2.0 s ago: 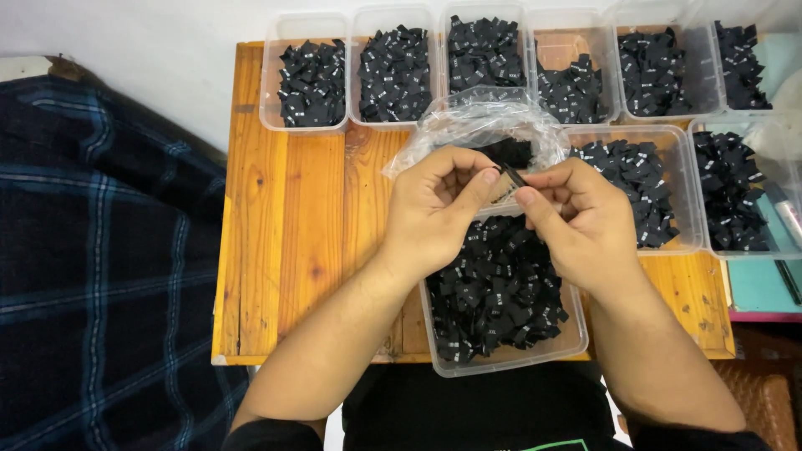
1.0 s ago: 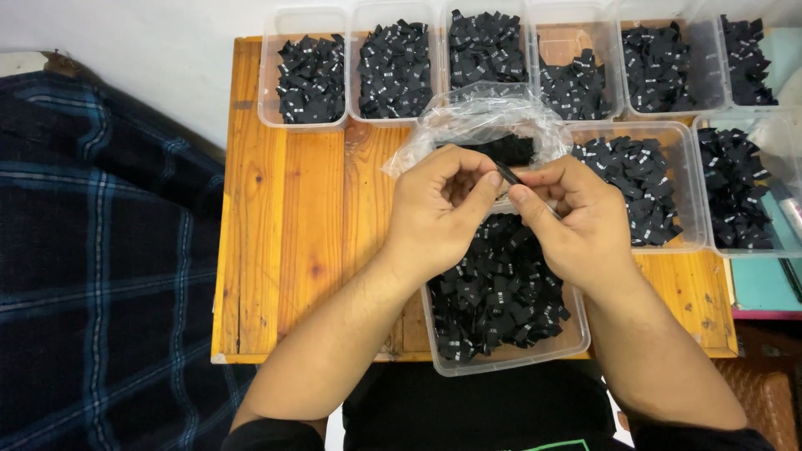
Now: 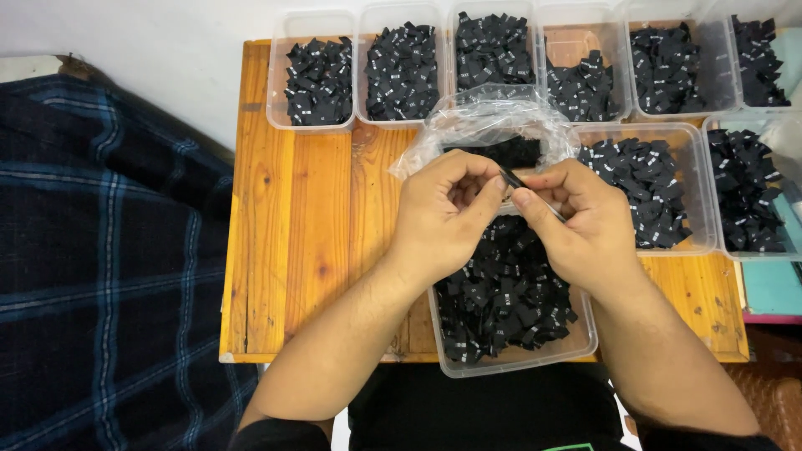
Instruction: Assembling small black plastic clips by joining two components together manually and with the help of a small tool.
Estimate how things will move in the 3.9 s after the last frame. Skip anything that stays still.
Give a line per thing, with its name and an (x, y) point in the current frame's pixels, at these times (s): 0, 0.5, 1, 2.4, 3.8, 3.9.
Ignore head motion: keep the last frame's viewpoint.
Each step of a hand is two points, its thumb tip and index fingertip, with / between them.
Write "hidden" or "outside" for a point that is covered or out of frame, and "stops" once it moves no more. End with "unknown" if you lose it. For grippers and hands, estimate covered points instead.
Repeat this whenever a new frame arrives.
black thread snips: (519, 184) (518, 182) (536, 174) (564, 178) (585, 170) (572, 173)
small black fabric label: hidden hidden (498, 181) (507, 192) (526, 182) (516, 187)
left hand: (497, 177)/(502, 181) (499, 176)/(503, 179) (485, 174)/(498, 164) (496, 203)/(513, 158) (511, 197)/(509, 173) (514, 195)/(510, 178)
right hand: (520, 187)/(523, 176) (522, 183)/(523, 176) (544, 173)/(529, 166) (527, 185)/(531, 171) (543, 181)/(544, 174) (536, 186)/(537, 179)

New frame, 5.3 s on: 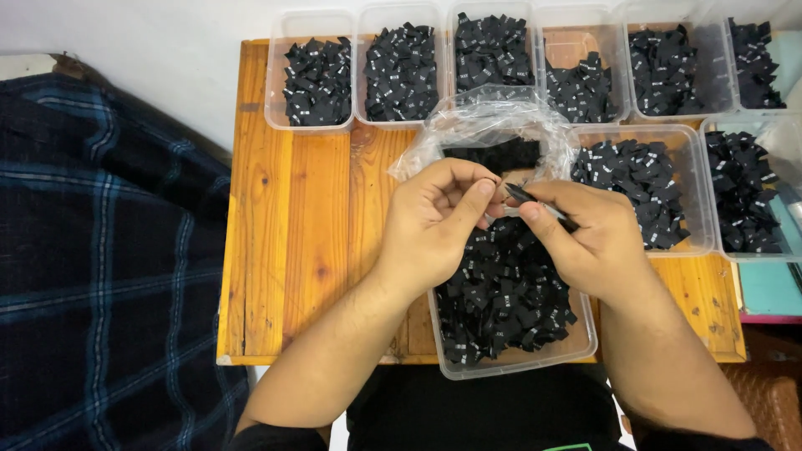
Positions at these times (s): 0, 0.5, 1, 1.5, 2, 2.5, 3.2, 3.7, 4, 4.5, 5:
black thread snips: (531, 200) (530, 200) (528, 200) (530, 199) (534, 194) (565, 188) (700, 130) outside (735, 98) (580, 147) (568, 149)
small black fabric label: hidden (501, 186) (499, 187) (499, 185) (496, 182) (513, 197) (634, 132) hidden hidden hidden hidden
left hand: (489, 183)/(498, 179) (492, 185)/(498, 180) (494, 188)/(498, 183) (494, 184)/(500, 181) (488, 185)/(500, 175) (509, 204)/(504, 144) (499, 195)/(494, 146) (487, 188)/(492, 164) (490, 189)/(494, 173) (482, 215)/(495, 216) (446, 232)/(453, 222)
right hand: (524, 197)/(512, 201) (522, 197)/(515, 197) (522, 201)/(515, 200) (523, 198)/(515, 199) (516, 191)/(507, 184) (521, 199)/(519, 185) (659, 117)/(661, 119) (798, 71)/(788, 80) (774, 70)/outside (574, 165)/(580, 143) (566, 165)/(569, 144)

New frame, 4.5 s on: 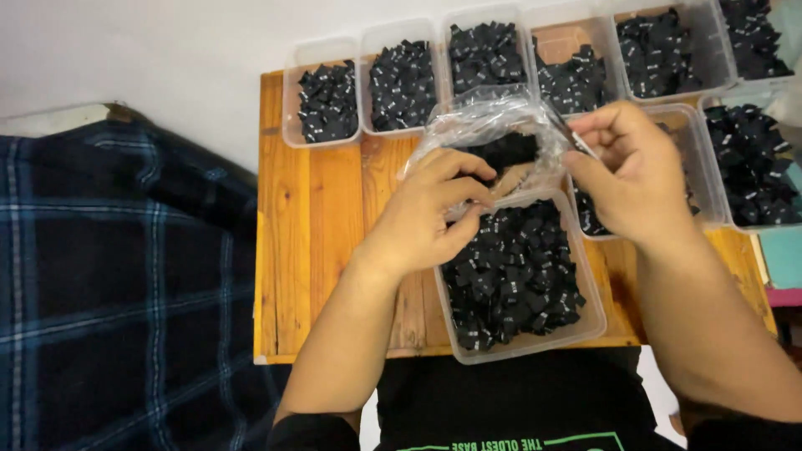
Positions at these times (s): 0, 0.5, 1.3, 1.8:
black thread snips: (570, 135) (560, 139) (551, 149) (571, 150)
small black fabric label: hidden hidden (512, 162) (524, 143)
left hand: (478, 207)/(491, 207) (450, 227)/(455, 217) (507, 165)/(512, 135) (521, 155)/(517, 152)
right hand: (566, 153)/(569, 132) (560, 155)/(561, 134) (522, 170)/(521, 154) (532, 162)/(538, 166)

